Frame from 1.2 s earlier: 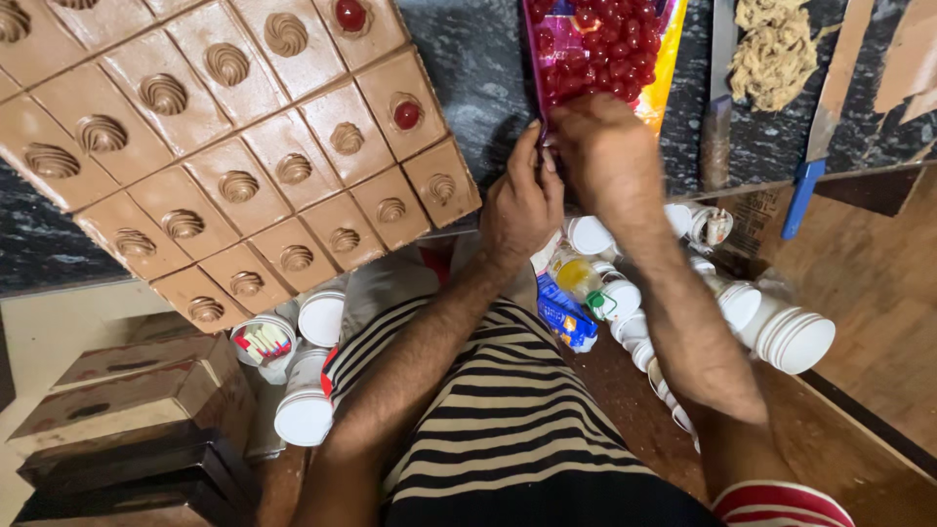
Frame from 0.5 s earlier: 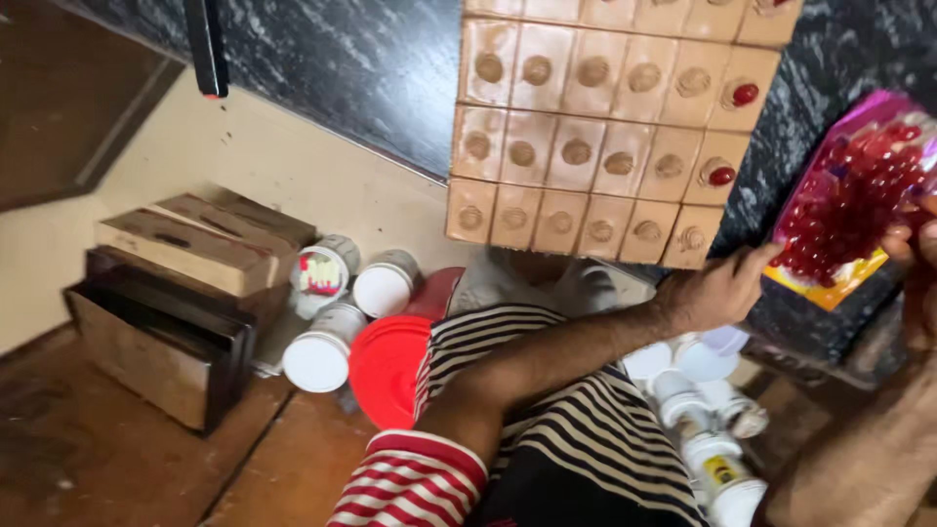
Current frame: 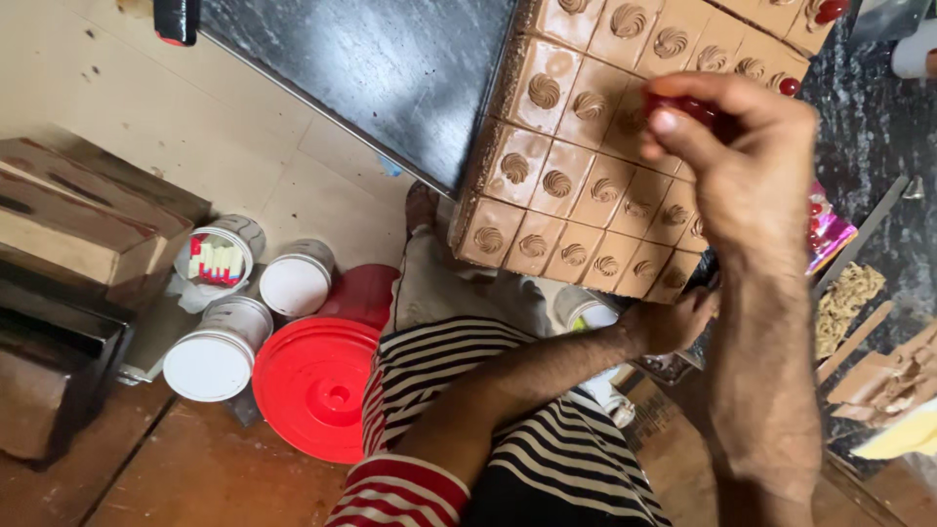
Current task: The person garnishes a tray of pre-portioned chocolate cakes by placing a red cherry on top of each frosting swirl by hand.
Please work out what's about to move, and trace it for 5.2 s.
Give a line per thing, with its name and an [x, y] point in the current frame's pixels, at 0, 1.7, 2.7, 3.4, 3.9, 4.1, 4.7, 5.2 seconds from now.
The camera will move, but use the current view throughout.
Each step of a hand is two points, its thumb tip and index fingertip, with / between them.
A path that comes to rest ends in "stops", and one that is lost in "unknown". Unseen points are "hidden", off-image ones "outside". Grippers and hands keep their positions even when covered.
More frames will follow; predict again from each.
red cherry: [657, 107] [727, 153] stops
left hand: [706, 313]/[721, 287] [713, 270]/[754, 285] [716, 319]/[739, 299] [719, 318]/[741, 304] [706, 317]/[725, 297] [692, 315]/[710, 301] [678, 321]/[696, 310] [675, 321]/[695, 307]
right hand: [658, 108]/[658, 77] [700, 225]/[706, 207] outside outside unknown

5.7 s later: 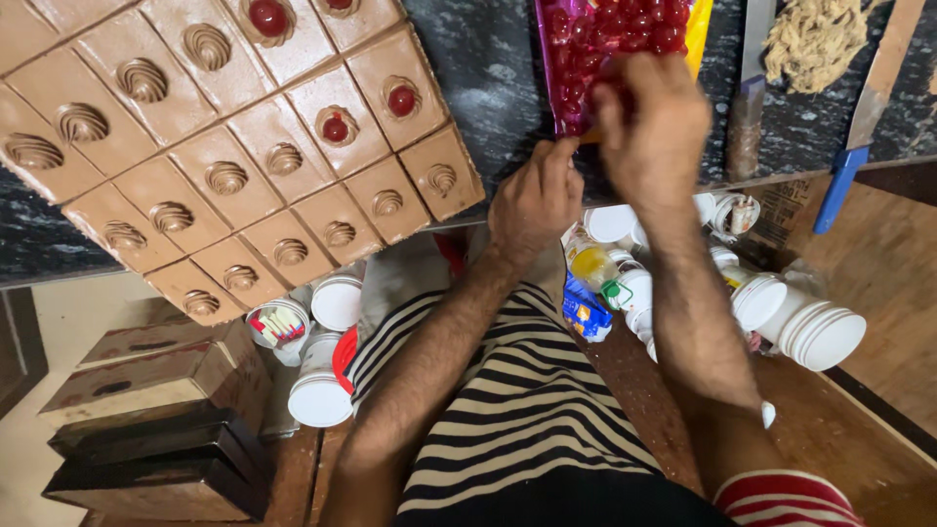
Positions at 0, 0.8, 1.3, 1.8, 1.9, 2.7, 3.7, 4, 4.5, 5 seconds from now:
red cherry: hidden hidden hidden hidden hidden hidden hidden hidden [303, 229] [283, 244]
left hand: [566, 166]/[568, 137] [572, 164]/[569, 144] [576, 154]/[570, 128] [579, 157]/[580, 130] [582, 152]/[582, 128] [556, 155]/[582, 143] [562, 167]/[555, 113] [573, 162]/[564, 114] [599, 155]/[585, 118] [598, 139]/[590, 123]
right hand: [611, 95]/[619, 78] [597, 91]/[596, 64] [726, 36]/[721, 28] [621, 113]/[608, 96] [573, 144]/[563, 126] [398, 213]/[392, 184] [375, 223]/[345, 196] [336, 225]/[324, 212] [337, 236]/[317, 213] [322, 251]/[278, 233]

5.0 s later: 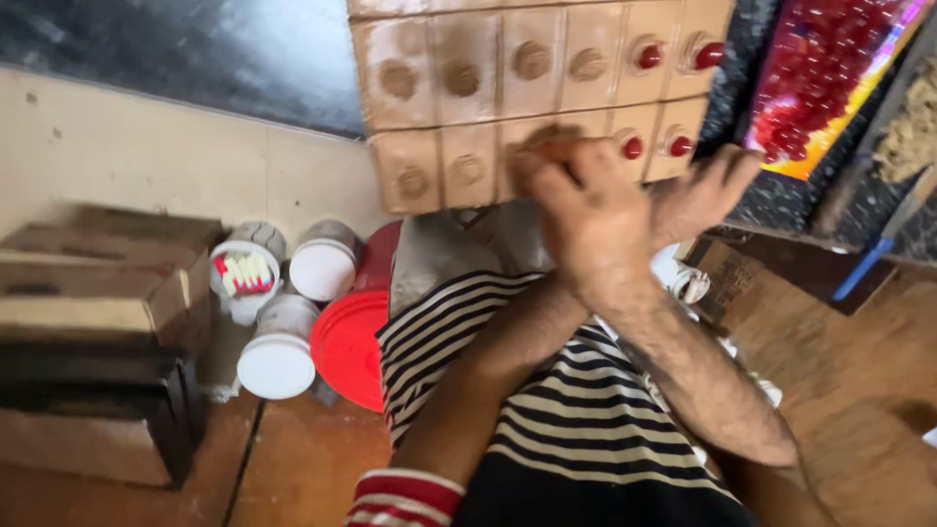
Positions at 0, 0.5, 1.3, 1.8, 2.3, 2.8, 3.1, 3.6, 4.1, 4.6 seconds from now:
red cherry: [541, 160] [510, 169] stops
left hand: [739, 168]/[739, 152] [706, 186]/[715, 169] [711, 178]/[721, 162] [704, 179]/[715, 160] [702, 176]/[711, 161] [697, 180]/[713, 161] stops
right hand: [544, 182]/[525, 148] [858, 165]/[870, 140] [846, 120]/[850, 103] [884, 110]/[867, 96] [836, 95]/[843, 78] [876, 28]/[904, 7] [805, 27]/outside [852, 59]/[846, 41] [788, 78]/[801, 51] [932, 51]/[914, 48]

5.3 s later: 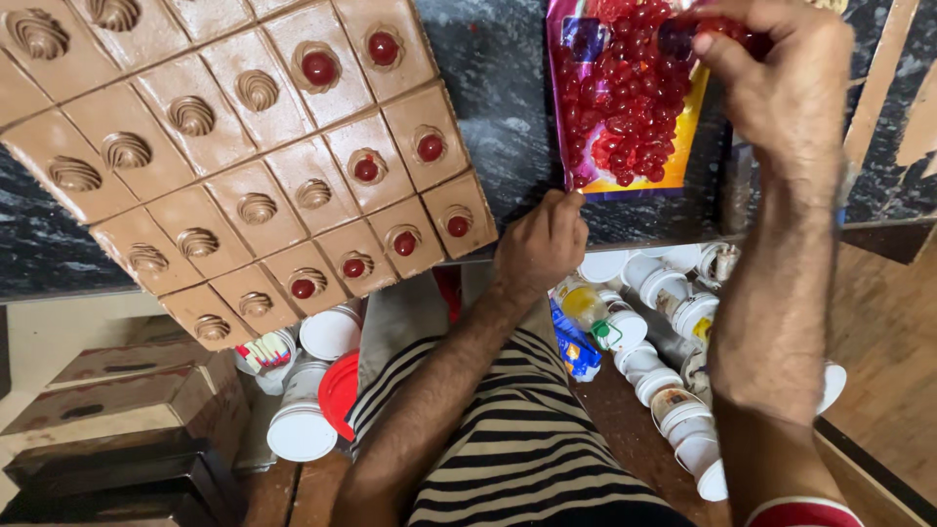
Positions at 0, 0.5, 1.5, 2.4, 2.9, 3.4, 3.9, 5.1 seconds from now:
left hand: [573, 211]/[574, 194] [573, 210]/[575, 194] [580, 206]/[581, 192] [592, 207]/[590, 188] [598, 185]/[597, 173] [606, 189]/[612, 172] [621, 188]/[628, 168] [612, 207]/[613, 184]
right hand: [716, 45]/[705, 16] [695, 58]/[697, 43] [718, 59]/[707, 78] [768, 3]/[748, 10] [750, 16]/[739, 10] outside outside [756, 98]/[718, 71]

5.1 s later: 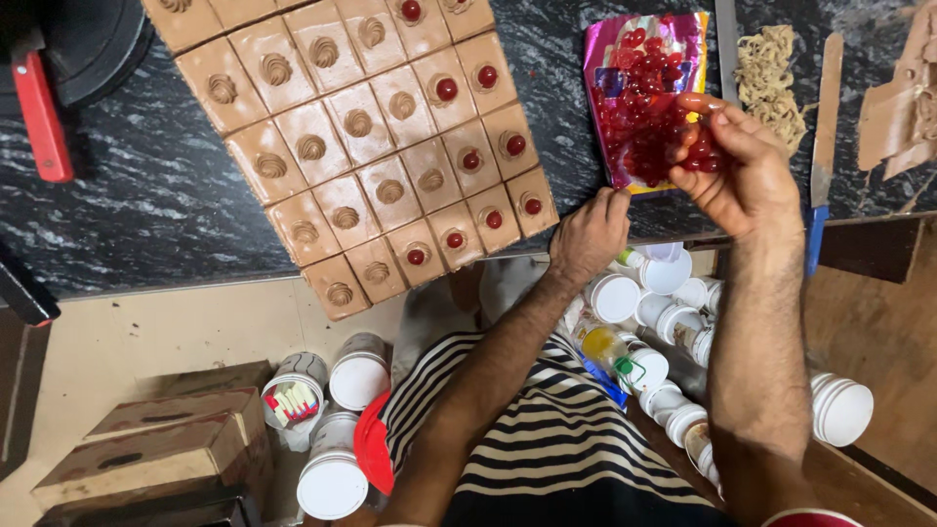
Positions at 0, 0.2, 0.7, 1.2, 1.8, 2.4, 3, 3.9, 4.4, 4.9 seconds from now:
red cherry: hidden hidden hidden hidden hidden [441, 85] [410, 115] stops
red cherry: hidden hidden hidden hidden hidden hidden [411, 111] [352, 143] stops
red cherry: hidden hidden hidden hidden hidden hidden hidden [448, 48] [386, 122] [348, 144]
left hand: [622, 213]/[622, 194] [624, 211]/[622, 193] [620, 199]/[619, 188] [625, 201]/[626, 194] [631, 220]/[629, 207] [643, 204]/[639, 188] [641, 206]/[640, 198] [643, 201]/[647, 185] [623, 394]/[621, 335] [286, 342]/[273, 310]
right hand: [718, 114]/[690, 100] [706, 106]/[684, 93] [707, 99]/[690, 99] [709, 82]/[710, 84] [672, 124]/[667, 122] [434, 89]/[428, 78] [432, 67]/[411, 56] [448, 51]/[431, 32] [376, 131]/[358, 108] [310, 167]/[298, 158]

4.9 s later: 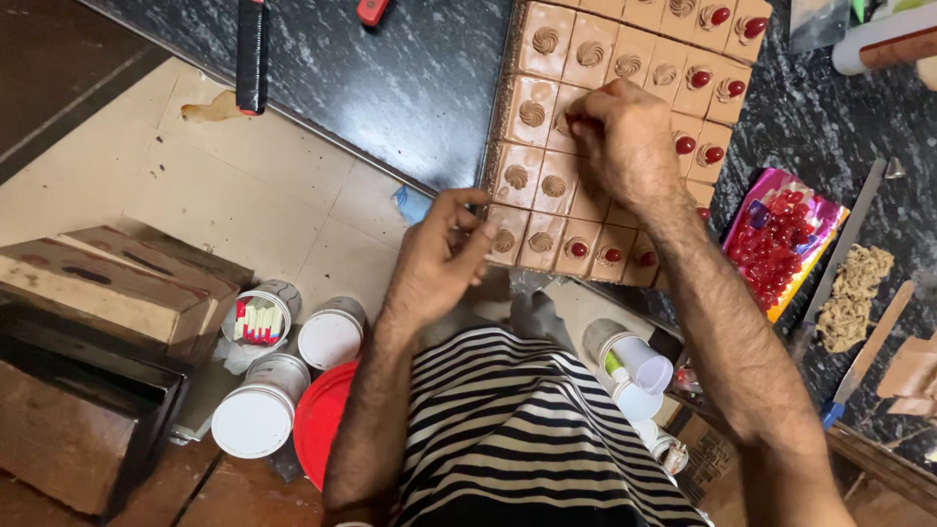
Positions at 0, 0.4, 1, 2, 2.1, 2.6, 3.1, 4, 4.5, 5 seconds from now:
red cherry: [613, 124] [575, 123] stops
red cherry: hidden hidden [846, 230] [634, 66] stops
red cherry: hidden hidden hidden [685, 41] [720, 49] [610, 64] [597, 58] stops
red cherry: hidden hidden hidden hidden hidden hidden [751, 41] [691, 68] [666, 80] [666, 80]
left hand: [494, 227]/[485, 199] [456, 92]/[443, 82] [486, 77]/[473, 61] [473, 86]/[464, 70] [472, 87]/[465, 70] [473, 89]/[467, 69] [476, 88]/[470, 66] [483, 88]/[477, 68] [472, 88]/[465, 70] [438, 76]/[434, 68]
right hand: [572, 121]/[572, 110] [820, 59]/[818, 44] [855, 235]/[842, 226] [670, 48]/[675, 21] [727, 53]/[716, 26] [615, 69]/[624, 56] [763, 31]/[756, 14] [691, 78]/[688, 72] [871, 139]/[864, 149] [807, 292]/[810, 275]

